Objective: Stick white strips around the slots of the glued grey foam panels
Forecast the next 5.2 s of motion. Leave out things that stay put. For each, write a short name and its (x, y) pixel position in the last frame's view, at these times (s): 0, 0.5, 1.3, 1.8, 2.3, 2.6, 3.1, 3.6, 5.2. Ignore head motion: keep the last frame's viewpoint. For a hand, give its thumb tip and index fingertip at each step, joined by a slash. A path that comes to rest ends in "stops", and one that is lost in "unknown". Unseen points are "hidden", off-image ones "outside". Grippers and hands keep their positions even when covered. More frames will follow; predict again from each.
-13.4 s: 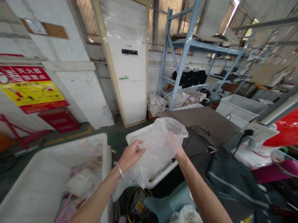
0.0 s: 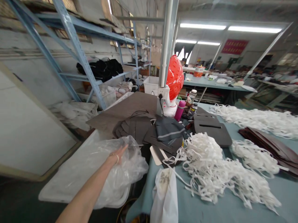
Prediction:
clear plastic bag: (105, 168) (141, 167) stops
bundle of white strips: (207, 158) (207, 158) (219, 149) (242, 156) (262, 171) (251, 177) (273, 182) (264, 187) (242, 178)

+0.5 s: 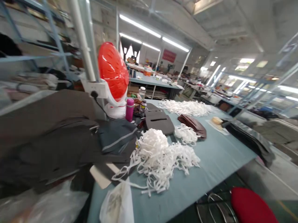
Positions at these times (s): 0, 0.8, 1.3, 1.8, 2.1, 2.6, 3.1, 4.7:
bundle of white strips: (156, 152) (165, 139) (178, 139) (189, 146) (184, 154) (194, 151) (191, 157) (180, 158)

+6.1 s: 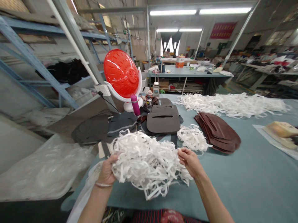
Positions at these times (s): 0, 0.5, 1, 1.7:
bundle of white strips: (147, 162) (146, 161) (151, 166) (152, 168)
right hand: (175, 151)/(177, 154) (164, 146)/(164, 146) (160, 148)/(160, 147) (166, 150)/(168, 149)

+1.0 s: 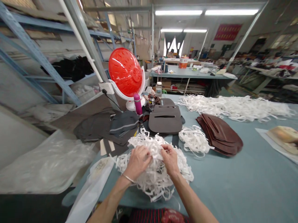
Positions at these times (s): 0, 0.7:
left hand: (149, 157)/(149, 156) (140, 166)/(140, 165)
right hand: (163, 148)/(163, 147) (169, 151)/(170, 150)

